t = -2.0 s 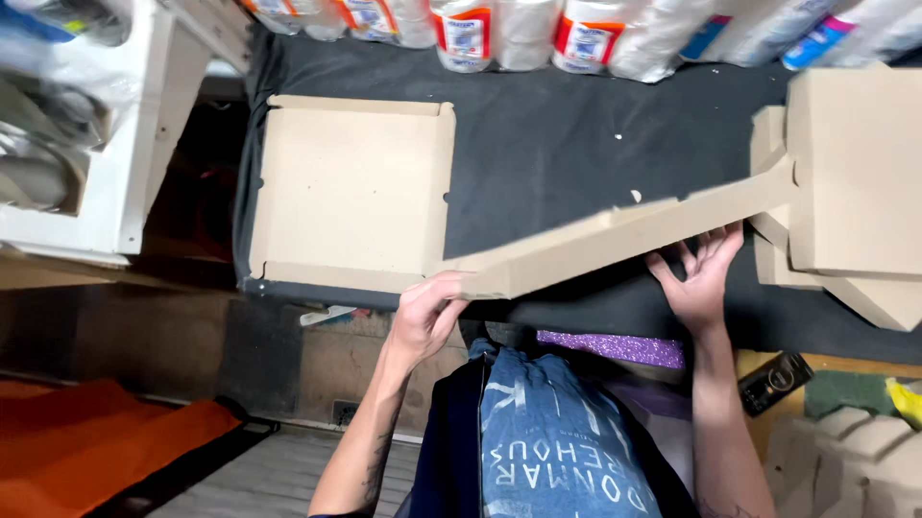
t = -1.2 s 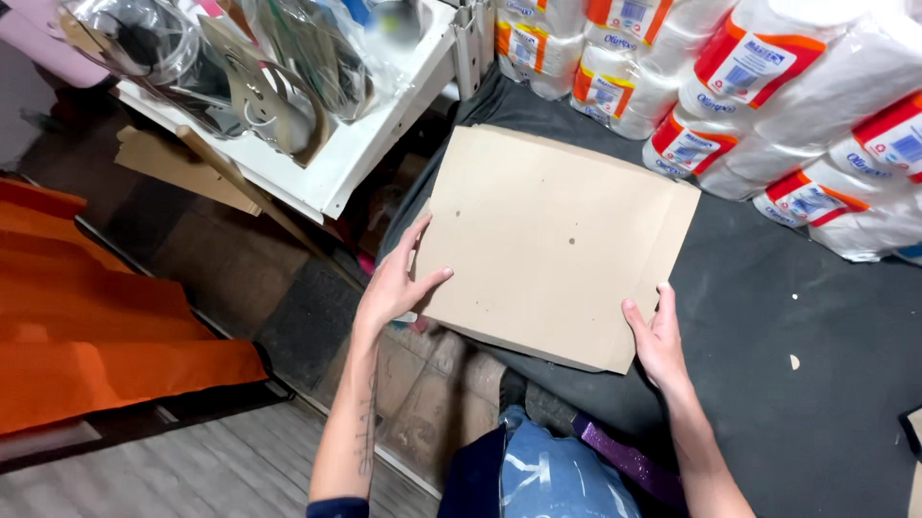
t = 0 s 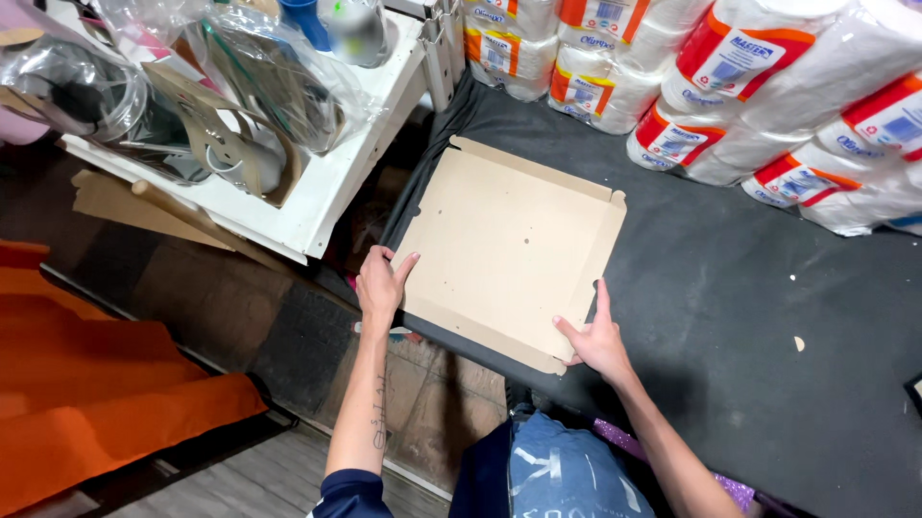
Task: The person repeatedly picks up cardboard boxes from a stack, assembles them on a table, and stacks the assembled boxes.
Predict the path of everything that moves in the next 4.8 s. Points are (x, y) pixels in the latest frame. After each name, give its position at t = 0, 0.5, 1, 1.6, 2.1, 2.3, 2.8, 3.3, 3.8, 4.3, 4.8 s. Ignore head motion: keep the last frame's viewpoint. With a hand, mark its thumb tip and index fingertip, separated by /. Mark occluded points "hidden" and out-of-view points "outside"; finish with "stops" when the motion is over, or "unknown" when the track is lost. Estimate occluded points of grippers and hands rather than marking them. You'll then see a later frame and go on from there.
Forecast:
brown cardboard pizza box tray: outside outside outside outside outside outside (827, 368) (709, 339) (713, 338) (713, 338) (732, 352)
left hand: (416, 255)/(392, 261) (437, 259)/(425, 235) (614, 315)/(601, 273) outside outside outside (726, 349)/(723, 322) (634, 323)/(654, 292) (765, 471)/(742, 452) (768, 464)/(744, 455) (649, 457)/(691, 423)
right hand: (556, 320)/(601, 283) (563, 318)/(590, 287) (763, 391)/(767, 380) outside outside outside outside (813, 441)/(818, 408) (785, 483)/(790, 477) (787, 478)/(787, 475) (863, 486)/(862, 485)

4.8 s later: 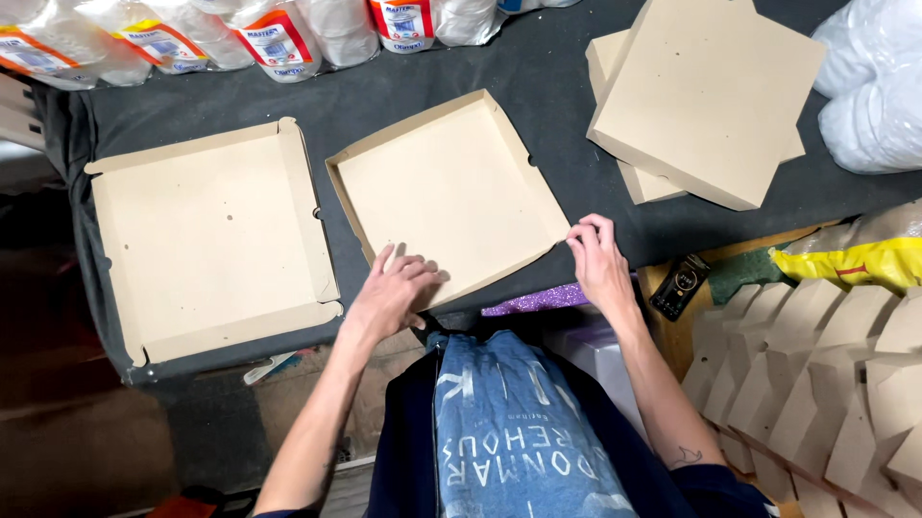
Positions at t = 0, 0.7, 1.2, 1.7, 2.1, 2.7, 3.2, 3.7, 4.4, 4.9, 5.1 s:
brown cardboard pizza box tray: (448, 200) (439, 177) (440, 183) (463, 188) (440, 175) (446, 186) (454, 171) (445, 176) (479, 197) (364, 280) (282, 250)
left hand: (423, 332)/(440, 281) (484, 279)/(478, 282) (491, 276)/(489, 279) (387, 298)/(393, 273) (474, 287)/(457, 284) (460, 304)/(452, 283) (447, 289)/(437, 276) (488, 280)/(481, 280) (380, 311)/(385, 310) (265, 400)/(199, 345) (130, 339)/(81, 323)
right hand: (571, 241)/(573, 240) (496, 285)/(497, 279) (499, 283)/(505, 282) (575, 248)/(579, 246) (481, 302)/(482, 295) (533, 287)/(534, 283) (501, 283)/(503, 277) (496, 288)/(498, 286) (527, 221)/(585, 162) (433, 245)/(436, 235) (382, 239)/(393, 201)

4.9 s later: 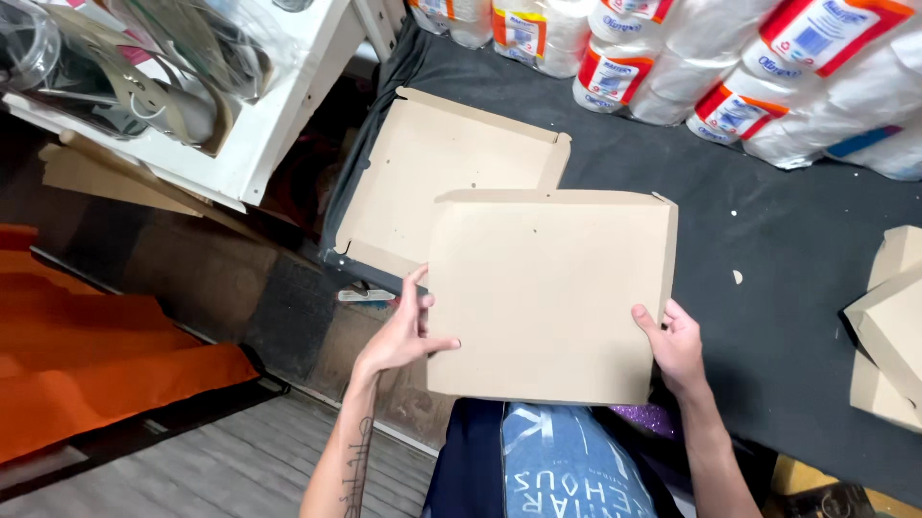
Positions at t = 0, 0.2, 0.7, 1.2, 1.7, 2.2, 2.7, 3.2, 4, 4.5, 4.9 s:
brown cardboard pizza box tray: (550, 296) (498, 229) (454, 192) (456, 194) (454, 194) (463, 197) stops
brown cardboard pizza box tray: (893, 328) (893, 328) (893, 328) (893, 328) (893, 328) (893, 328) outside outside (759, 315) (672, 256) (662, 249)
left hand: (453, 348)/(429, 271) (393, 236)/(365, 202) (365, 184)/(346, 183) (362, 224)/(338, 202) (363, 222)/(344, 211) (500, 271)/(482, 231) (701, 319)/(701, 283) outside/(896, 373) (676, 294)/(669, 270) (571, 255)/(605, 204) (686, 369)/(679, 347)
right hand: (635, 308)/(639, 300) (593, 274)/(617, 248) (501, 251)/(542, 213) (509, 264)/(542, 238) (494, 277)/(532, 238) (551, 276)/(575, 236) outside outside (871, 418)/(915, 385) (778, 362)/(805, 313) (703, 391)/(714, 367)

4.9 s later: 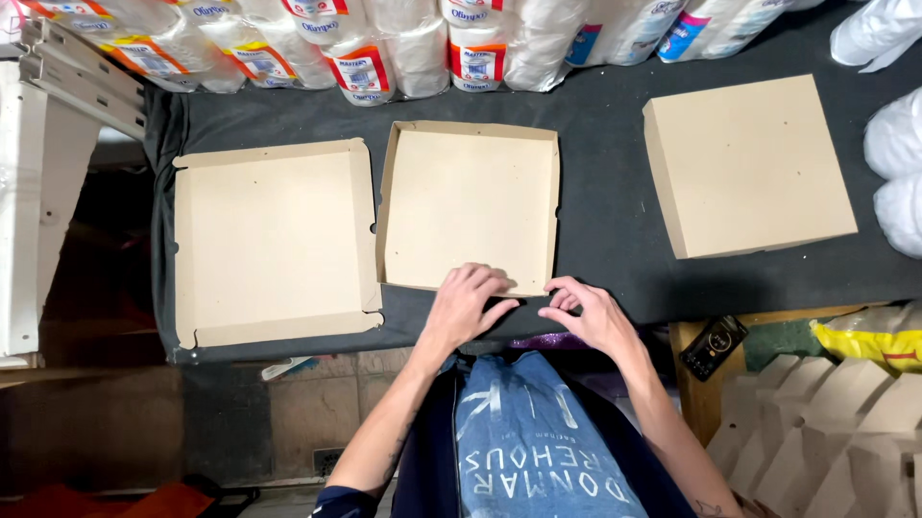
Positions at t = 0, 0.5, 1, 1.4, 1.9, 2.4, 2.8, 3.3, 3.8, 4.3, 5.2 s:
brown cardboard pizza box tray: (470, 209) (475, 206) (502, 219) (491, 202) (499, 203) (521, 211) (505, 198) (504, 202) (512, 209) (521, 196) (506, 219)
left hand: (519, 304)/(509, 288) (526, 291)/(513, 297) (426, 333)/(434, 297) (480, 310)/(463, 301) (538, 302)/(529, 304) (434, 322)/(451, 284) (491, 302)/(473, 294) (524, 304)/(514, 307) (455, 323)/(473, 289) (495, 312)/(487, 302) (437, 337)/(453, 299)
right hand: (543, 315)/(544, 290) (545, 298)/(544, 295) (619, 270)/(620, 269) (513, 326)/(516, 317) (540, 310)/(539, 309) (616, 293)/(619, 290) (531, 307)/(537, 300) (537, 315)/(539, 321) (585, 313)/(586, 310) (516, 328)/(517, 322) (608, 295)/(611, 293)

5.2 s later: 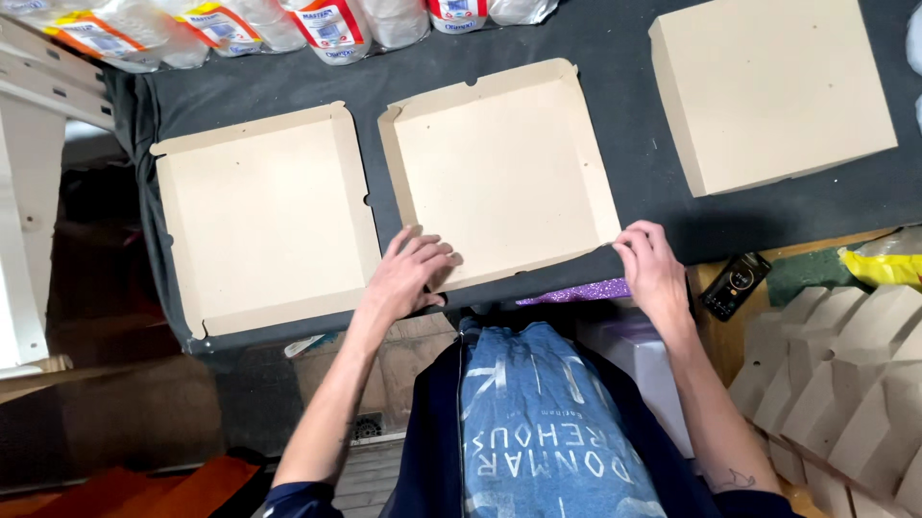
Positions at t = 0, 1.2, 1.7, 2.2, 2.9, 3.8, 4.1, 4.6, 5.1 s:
brown cardboard pizza box tray: (498, 174) (555, 196) (334, 211) (275, 223) (274, 223) (284, 225) (283, 225) (272, 224) (272, 224)
brown cardboard pizza box tray: (772, 91) (772, 91) (772, 91) (772, 91) (772, 91) (772, 91) (772, 91) (772, 91) (730, 102)
left hand: (442, 305)/(454, 265) (383, 320)/(381, 312) (221, 333)/(180, 302) (170, 285)/(143, 289) (175, 278)/(155, 294) (190, 244)/(165, 247) (190, 239)/(167, 248) (415, 257)/(404, 237) (683, 219)/(668, 181)
right hand: (618, 245)/(621, 243) (552, 253)/(582, 184) (414, 234)/(421, 213) (324, 261)/(347, 216) (316, 274)/(345, 219) (328, 240)/(357, 212) (333, 233)/(359, 208) (531, 194)/(540, 191) (852, 155)/(901, 154)

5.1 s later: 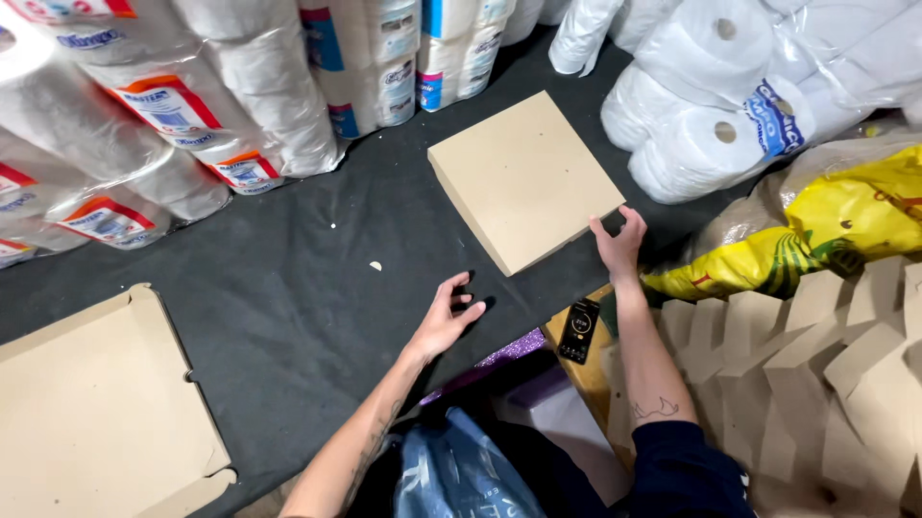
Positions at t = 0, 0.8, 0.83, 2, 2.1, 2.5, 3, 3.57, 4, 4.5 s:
brown cardboard pizza box tray: (527, 181) (467, 224) (463, 221) (306, 321) (307, 320) (313, 319) (336, 306) (330, 296) (339, 299) (336, 278)
left hand: (484, 309)/(467, 278) (382, 296)/(375, 278) (370, 307)/(361, 285) (390, 394)/(379, 377) (391, 380)/(387, 380) (386, 376)/(380, 386) (315, 437)/(293, 426) (380, 395)/(363, 400) (371, 430)/(350, 405) (321, 414)/(309, 408)
right hand: (587, 223)/(618, 213) (531, 274)/(534, 245) (526, 277)/(529, 249) (396, 384)/(398, 375) (403, 376)/(405, 372) (419, 364)/(420, 359) (426, 319)/(415, 311) (395, 395)/(400, 391) (430, 382)/(436, 378) (411, 365)/(400, 368)

